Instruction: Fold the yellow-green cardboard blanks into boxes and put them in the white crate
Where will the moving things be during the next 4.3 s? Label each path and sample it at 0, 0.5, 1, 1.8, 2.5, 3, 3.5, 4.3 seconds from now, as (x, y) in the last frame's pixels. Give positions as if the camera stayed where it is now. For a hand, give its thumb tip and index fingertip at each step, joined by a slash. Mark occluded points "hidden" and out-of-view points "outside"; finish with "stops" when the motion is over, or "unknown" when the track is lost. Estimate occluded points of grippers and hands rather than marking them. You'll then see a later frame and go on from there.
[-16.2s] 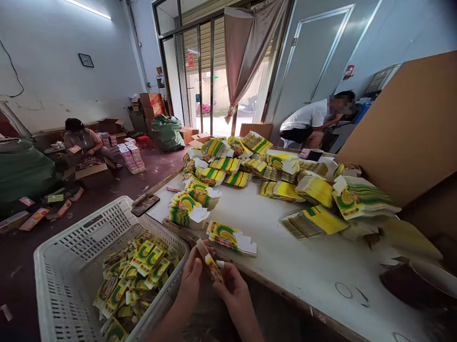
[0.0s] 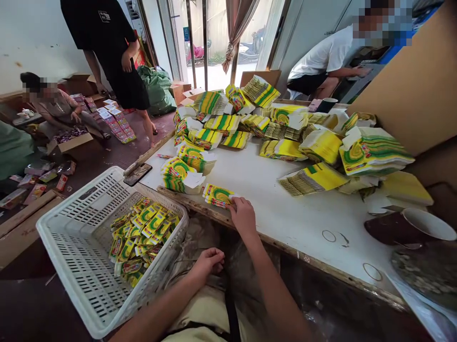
yellow-green cardboard box blank: (221, 196) (205, 213) (189, 227) (216, 221) (219, 239) (225, 252) (225, 252) (222, 238)
small white stick-shaped tube: (233, 198) (226, 214) (207, 231) (218, 235) (227, 239) (224, 227) (220, 230) (245, 232)
left hand: (226, 252)/(222, 257) (203, 227)/(209, 220) (186, 214)/(195, 218) (211, 219)/(215, 215) (213, 246)/(205, 205) (222, 272)/(225, 233) (219, 270)/(224, 242) (225, 253)/(218, 225)
right hand: (228, 204)/(228, 200) (216, 223)/(223, 217) (195, 251)/(201, 237) (222, 237)/(221, 234) (229, 244)/(224, 245) (225, 239)/(222, 226) (220, 241)/(217, 225) (236, 231)/(233, 221)

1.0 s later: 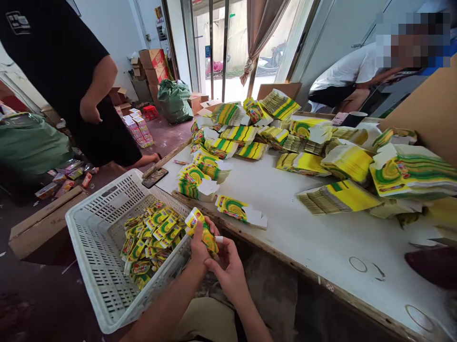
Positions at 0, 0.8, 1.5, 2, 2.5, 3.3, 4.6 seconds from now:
yellow-green cardboard box blank: (202, 233) (229, 231) (231, 249) (237, 264) (237, 263) (234, 249) (218, 238)
small white stick-shaped tube: (219, 239) (230, 245) (239, 251) (236, 238) (232, 240) (258, 245) (229, 239)
left hand: (200, 219)/(208, 225) (224, 227)/(228, 225) (226, 255)/(219, 212) (232, 285)/(238, 244) (229, 282)/(236, 254) (237, 265)/(231, 235) unknown
right hand: (206, 258)/(213, 244) (235, 247)/(233, 245) (241, 256)/(235, 257) (237, 250)/(234, 237) (232, 252)/(229, 235) (250, 244)/(246, 233) (227, 251)/(227, 241)

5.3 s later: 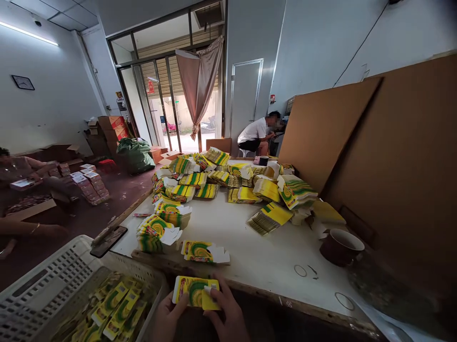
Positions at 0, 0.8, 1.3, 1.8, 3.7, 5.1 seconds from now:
yellow-green cardboard box blank: (196, 292) (201, 297) (203, 302) hidden hidden hidden
yellow-green cardboard box blank: (204, 251) (204, 251) (204, 251) (199, 250) (173, 285) (187, 328)
small white stick-shaped tube: (208, 290) (218, 293) (217, 285) hidden (186, 288) hidden
left hand: (188, 291)/(192, 291) (196, 299)/(199, 297) (198, 307)/(204, 303) (121, 304)/(104, 303) (170, 287)/(174, 288) outside/(191, 298)
right hand: (210, 312)/(205, 295) (214, 316)/(211, 292) (211, 311)/(213, 281) (205, 251)/(202, 243) (178, 307)/(179, 305) unknown

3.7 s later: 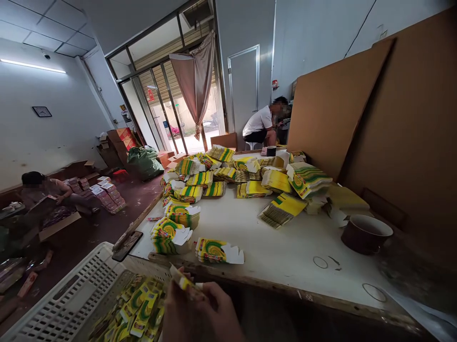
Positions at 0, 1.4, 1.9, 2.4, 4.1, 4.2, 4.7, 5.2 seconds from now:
yellow-green cardboard box blank: (186, 283) (206, 323) (207, 317) (207, 311) hidden hidden hidden hidden
yellow-green cardboard box blank: (218, 250) (218, 250) (218, 250) (218, 250) (190, 286) (189, 292) (204, 302) (218, 313)
small white stick-shaped tube: (199, 286) hidden hidden (211, 287) (205, 291) (206, 291) (208, 288) (209, 285)
left hand: (183, 285)/(188, 286) outside/(207, 296) (217, 341)/(204, 306) (207, 337)/(197, 299) unknown

